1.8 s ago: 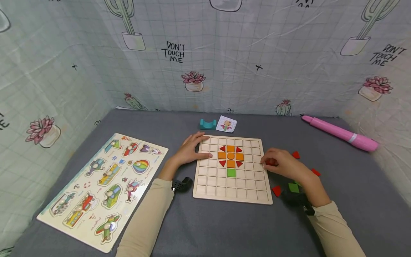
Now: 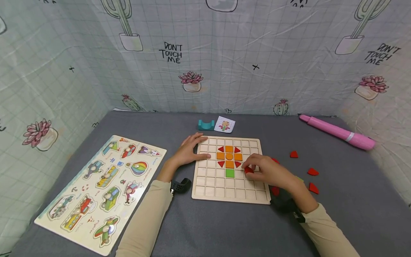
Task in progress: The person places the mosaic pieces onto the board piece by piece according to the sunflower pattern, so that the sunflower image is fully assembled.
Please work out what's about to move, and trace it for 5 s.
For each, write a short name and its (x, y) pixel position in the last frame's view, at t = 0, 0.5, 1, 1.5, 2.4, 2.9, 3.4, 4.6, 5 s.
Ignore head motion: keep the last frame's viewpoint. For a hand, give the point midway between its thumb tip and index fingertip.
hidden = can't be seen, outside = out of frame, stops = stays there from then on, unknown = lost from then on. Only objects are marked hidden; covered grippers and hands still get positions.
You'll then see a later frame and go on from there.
red quarter-circle mosaic piece: (249, 170) (240, 175) stops
red quarter-circle mosaic piece: (275, 160) (275, 160) (275, 160) (275, 160) (275, 160) (274, 162) (273, 163) (249, 175) (247, 175)
right hand: (243, 173) (236, 179) (237, 178) (237, 178) (259, 167) (269, 165) (269, 165) (247, 177) (246, 178)

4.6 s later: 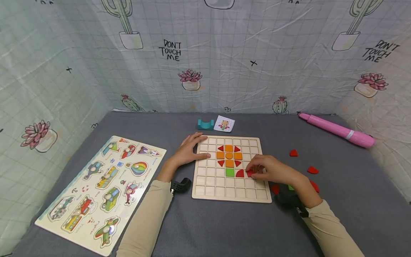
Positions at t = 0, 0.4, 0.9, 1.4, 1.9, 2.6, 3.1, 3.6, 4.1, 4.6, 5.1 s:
red quarter-circle mosaic piece: (293, 153) (293, 153) (293, 153) (293, 153) (293, 153) (291, 155) (284, 156) (278, 157) (262, 160) (248, 164) (233, 168)
right hand: (248, 176) (246, 177) (251, 175) (270, 161) (286, 157) (288, 159) (284, 158) (276, 159) (260, 163) (244, 168) (229, 171)

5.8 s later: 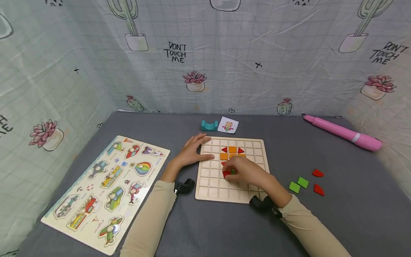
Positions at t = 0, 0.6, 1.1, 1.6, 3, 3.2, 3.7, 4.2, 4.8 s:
red quarter-circle mosaic piece: (280, 192) (280, 192) (280, 192) (280, 192) (279, 186) (278, 180) (280, 177) (276, 175) (275, 170)
right hand: (223, 177) (220, 176) (238, 172) (257, 176) (275, 186) (275, 181) (276, 176) (274, 177) (271, 173)

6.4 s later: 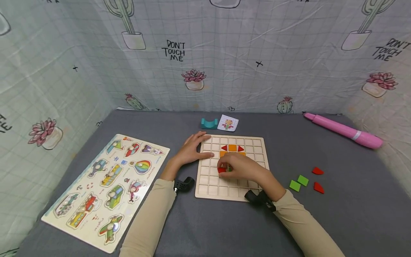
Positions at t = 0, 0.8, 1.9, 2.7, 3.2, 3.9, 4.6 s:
red quarter-circle mosaic piece: (222, 170) (217, 174) (213, 172) stops
right hand: (218, 173) (216, 177) (212, 174) (217, 173) (236, 173) (266, 174) (294, 180)

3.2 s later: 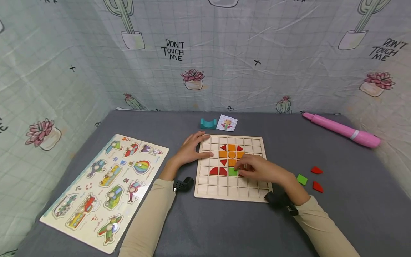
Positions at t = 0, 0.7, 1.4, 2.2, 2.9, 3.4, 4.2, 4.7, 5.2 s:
green square mosaic piece: (302, 179) (301, 179) (301, 179) (285, 172) (270, 170) (254, 172) (236, 181) stops
right hand: (236, 173) (266, 174) (293, 179) (281, 173) (268, 171) (250, 175) (233, 185) stops

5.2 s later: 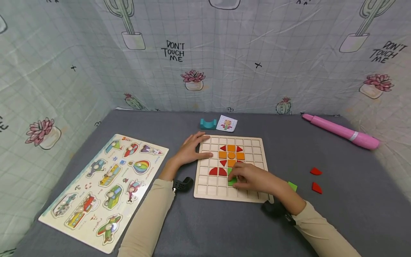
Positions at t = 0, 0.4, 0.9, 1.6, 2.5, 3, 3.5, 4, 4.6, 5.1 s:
red quarter-circle mosaic piece: (316, 171) (316, 171) (316, 171) hidden (315, 171) (309, 168) (299, 168) (286, 169) (267, 177) (251, 182)
right hand: (230, 185) (234, 184) (259, 178) (291, 170) (310, 172) (306, 170) (297, 170) (283, 173) (262, 183) (247, 189)

